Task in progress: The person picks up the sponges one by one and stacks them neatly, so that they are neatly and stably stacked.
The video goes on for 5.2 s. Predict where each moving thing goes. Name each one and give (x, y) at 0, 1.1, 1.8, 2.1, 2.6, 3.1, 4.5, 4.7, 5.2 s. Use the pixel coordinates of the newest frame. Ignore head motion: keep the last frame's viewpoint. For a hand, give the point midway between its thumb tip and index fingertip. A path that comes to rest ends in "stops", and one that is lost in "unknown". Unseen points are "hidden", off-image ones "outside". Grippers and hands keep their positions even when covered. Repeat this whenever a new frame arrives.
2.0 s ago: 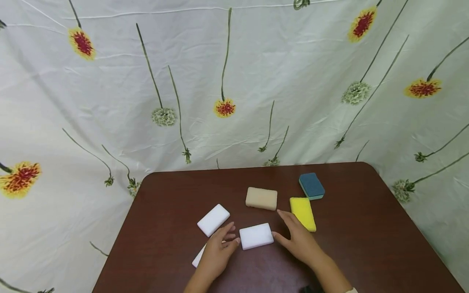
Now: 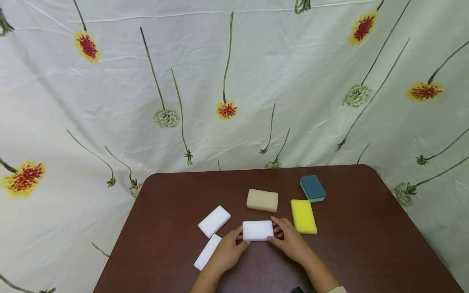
white sponge: (207, 252) (207, 252) (211, 256) (211, 256) (211, 255) (215, 248) (236, 228) (239, 226) (248, 225)
left hand: (236, 232) (215, 227) (200, 247) (200, 252) (201, 255) (203, 250) (219, 229) (221, 227) (229, 226)

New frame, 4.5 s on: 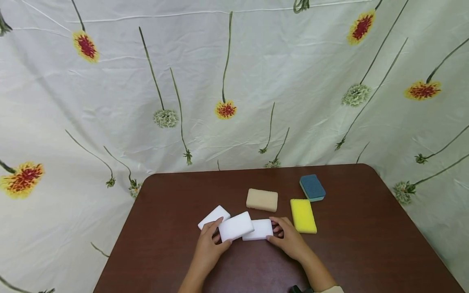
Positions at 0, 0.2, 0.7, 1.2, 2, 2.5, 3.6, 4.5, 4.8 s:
white sponge: (236, 227) (238, 225) (248, 226) (254, 226) stops
left hand: (219, 229) (221, 227) (229, 225) (235, 226) (237, 227) (237, 227) (231, 222) (208, 215) (202, 217)

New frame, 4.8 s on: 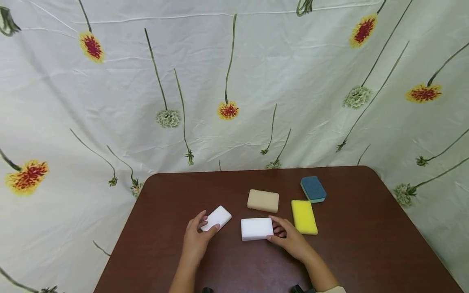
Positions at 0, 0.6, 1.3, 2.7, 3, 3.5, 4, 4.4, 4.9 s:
white sponge: (216, 219) (215, 221) (215, 221) (215, 222) (216, 221) (218, 220) (224, 218) (231, 218) (243, 221)
left hand: (203, 217) (196, 223) (195, 227) (196, 229) (196, 227) (197, 223) (203, 221) (211, 221) (221, 222)

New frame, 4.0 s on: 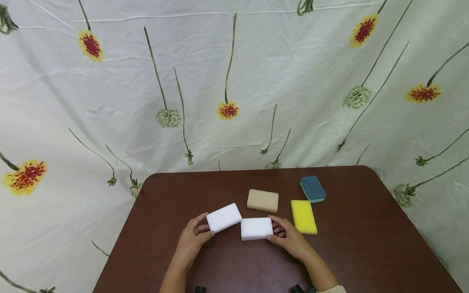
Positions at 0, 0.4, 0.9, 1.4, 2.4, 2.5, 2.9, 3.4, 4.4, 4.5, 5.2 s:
white sponge: (257, 227) (257, 228) (262, 229) (259, 234) (256, 236) stops
white sponge: (224, 218) (231, 218) (242, 221) (251, 223) (255, 224) stops
left hand: (202, 221) (210, 221) (220, 222) (229, 223) (233, 223) (233, 224) (233, 226) (233, 229) (234, 223) stops

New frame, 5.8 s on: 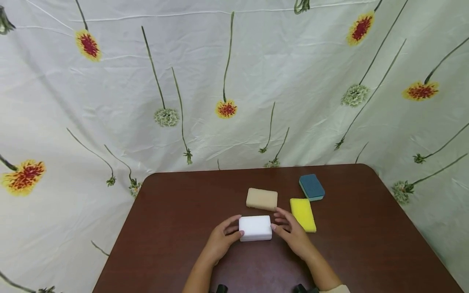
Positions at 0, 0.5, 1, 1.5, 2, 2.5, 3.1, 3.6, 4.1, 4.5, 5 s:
right hand: (264, 216) (266, 207) (268, 200) (267, 198) (264, 199) (264, 199) (264, 200) (263, 201) (264, 201) (266, 200) (269, 200)

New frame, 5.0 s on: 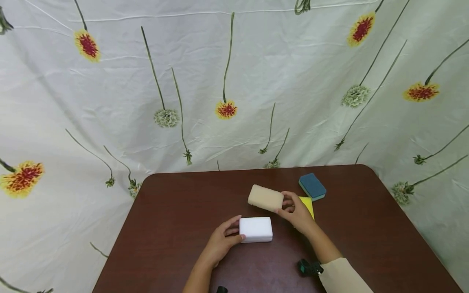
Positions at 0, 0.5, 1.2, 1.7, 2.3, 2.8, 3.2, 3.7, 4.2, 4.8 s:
white sponge: (256, 227) (256, 227) (256, 233) (256, 239) stops
beige sponge: (266, 199) (264, 204) (258, 217) (256, 223) stops
right hand: (269, 201) (269, 206) (263, 217) (260, 221) (260, 222) (259, 222) (259, 221) (259, 221) (260, 221) (275, 214)

